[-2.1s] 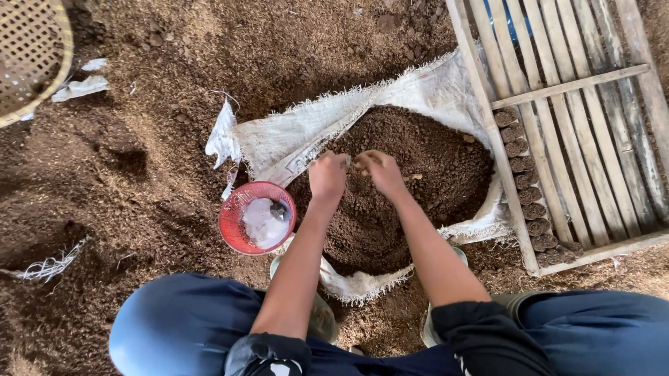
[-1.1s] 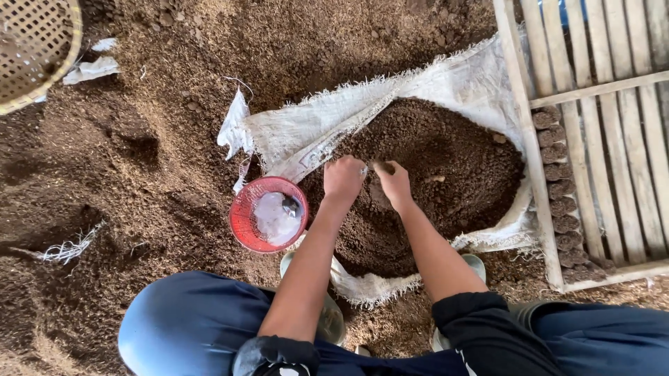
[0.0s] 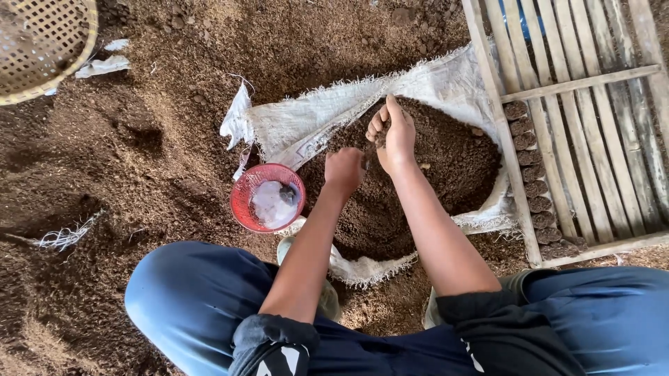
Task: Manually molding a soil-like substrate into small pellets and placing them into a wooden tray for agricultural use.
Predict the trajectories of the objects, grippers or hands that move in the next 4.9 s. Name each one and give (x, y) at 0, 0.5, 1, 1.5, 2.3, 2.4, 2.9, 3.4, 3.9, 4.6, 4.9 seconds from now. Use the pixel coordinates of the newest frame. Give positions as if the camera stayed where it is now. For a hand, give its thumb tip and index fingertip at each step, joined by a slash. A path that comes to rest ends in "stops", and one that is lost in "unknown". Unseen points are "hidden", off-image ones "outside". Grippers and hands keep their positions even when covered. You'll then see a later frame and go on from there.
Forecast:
small clear plastic seedling bag: (365, 162) (362, 162) (360, 162) (361, 154) (350, 164) (350, 166) (361, 166) (361, 166) (368, 164) stops
left hand: (358, 174)/(359, 168) (354, 169)/(357, 166) (355, 168)/(361, 166) (353, 165)/(358, 165) (350, 170)/(352, 162) (348, 171)/(350, 163) (353, 171)/(358, 173) (358, 176)/(362, 166) (360, 171)/(365, 167) (362, 173)/(371, 176) (373, 180)/(379, 169)
right hand: (391, 94)/(382, 119) (385, 96)/(379, 118) (361, 134)/(365, 122) (355, 159)/(354, 149) (359, 189)/(359, 181) (358, 169)/(361, 179) (394, 114)/(386, 130) (393, 111)/(385, 129) (359, 167)/(367, 159) (369, 176)/(373, 167) (369, 170)/(371, 166)

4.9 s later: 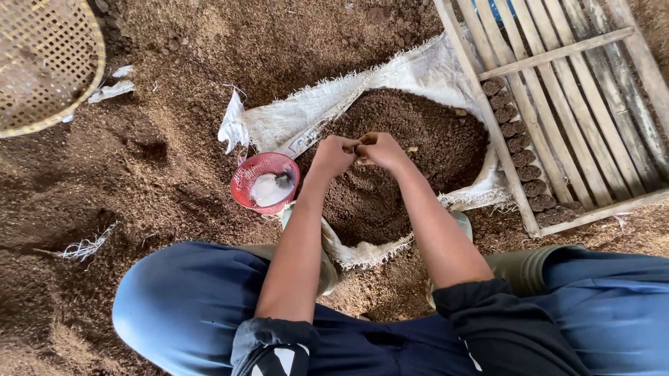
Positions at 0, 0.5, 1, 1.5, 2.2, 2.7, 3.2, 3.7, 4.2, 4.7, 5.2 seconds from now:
small clear plastic seedling bag: (354, 147) (361, 139) (359, 140) (360, 139) (361, 140) (352, 134) (349, 132) (354, 129) (354, 134) stops
left hand: (358, 159)/(362, 149) (361, 141)/(359, 141) (354, 143)/(359, 141) (353, 139)/(358, 139) (370, 152)/(369, 131) (361, 149)/(361, 129) (358, 143)/(356, 128) (362, 140)/(359, 126) stops
right hand: (353, 150)/(356, 148) (362, 138)/(364, 135) (357, 144)/(361, 137) (358, 132)/(360, 132) (362, 134)/(367, 134) (355, 135)/(356, 129) (356, 130)/(356, 128) (360, 117)/(371, 117) (362, 129)/(366, 133) (363, 131)/(367, 127) (359, 130)/(360, 121)

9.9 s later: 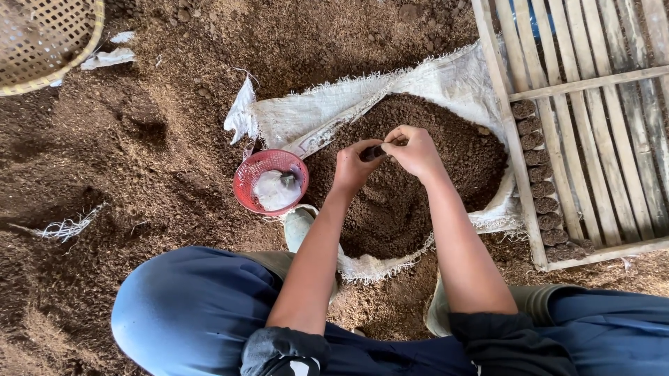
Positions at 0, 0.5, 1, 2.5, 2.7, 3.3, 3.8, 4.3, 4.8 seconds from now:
left hand: (383, 156)/(382, 142) (384, 154)/(383, 143) (386, 155)/(384, 142) (372, 152)/(366, 134) (372, 153)/(366, 135) (377, 162)/(374, 145) (384, 168)/(382, 149) stops
right hand: (385, 147)/(385, 144) (384, 147)/(385, 144) (380, 151)/(384, 147) (356, 190)/(364, 176) (359, 198)/(363, 190) (428, 98)/(423, 114) (411, 89)/(403, 108) stops

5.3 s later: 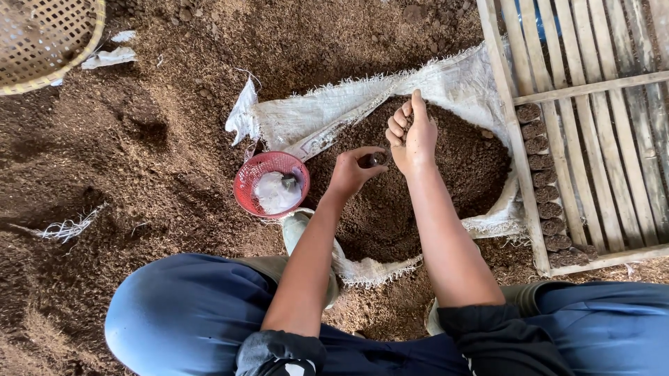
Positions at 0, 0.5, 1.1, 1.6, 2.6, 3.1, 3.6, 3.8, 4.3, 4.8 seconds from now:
right hand: (419, 92)/(407, 113) (417, 92)/(408, 117) (417, 91)/(409, 117) (418, 89)/(408, 115) (419, 90)/(406, 115) (424, 87)/(410, 118) (423, 86)/(412, 116) (423, 87)/(410, 115) (431, 87)/(413, 112) (430, 86)/(415, 115)

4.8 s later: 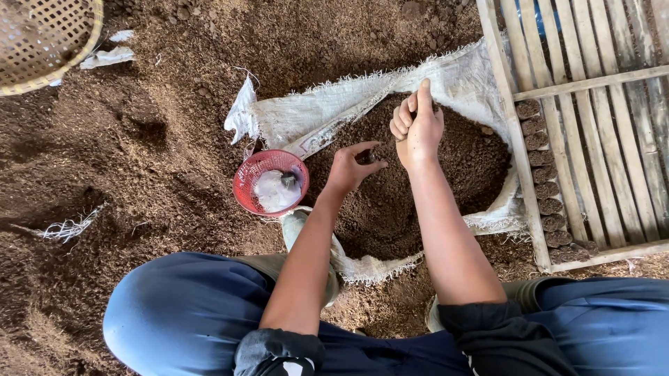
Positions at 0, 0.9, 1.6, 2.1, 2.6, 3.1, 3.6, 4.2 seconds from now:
small clear plastic seedling bag: (374, 155) (373, 154) (368, 154) (367, 149) (366, 149) (364, 149) (363, 147) (361, 141)
left hand: (386, 167)/(379, 144) (387, 167)/(379, 143) (385, 168)/(377, 145) (380, 154)/(372, 133) (378, 155)/(371, 134) (378, 154)/(372, 133) (376, 151)/(370, 132) (370, 146)/(363, 127)
right hand: (428, 82)/(412, 111) (427, 82)/(415, 114) (410, 88)/(403, 116) (369, 138)/(371, 135) (371, 136)/(375, 135) (365, 144)/(374, 137) (371, 140)/(375, 133) (378, 166)/(380, 155)

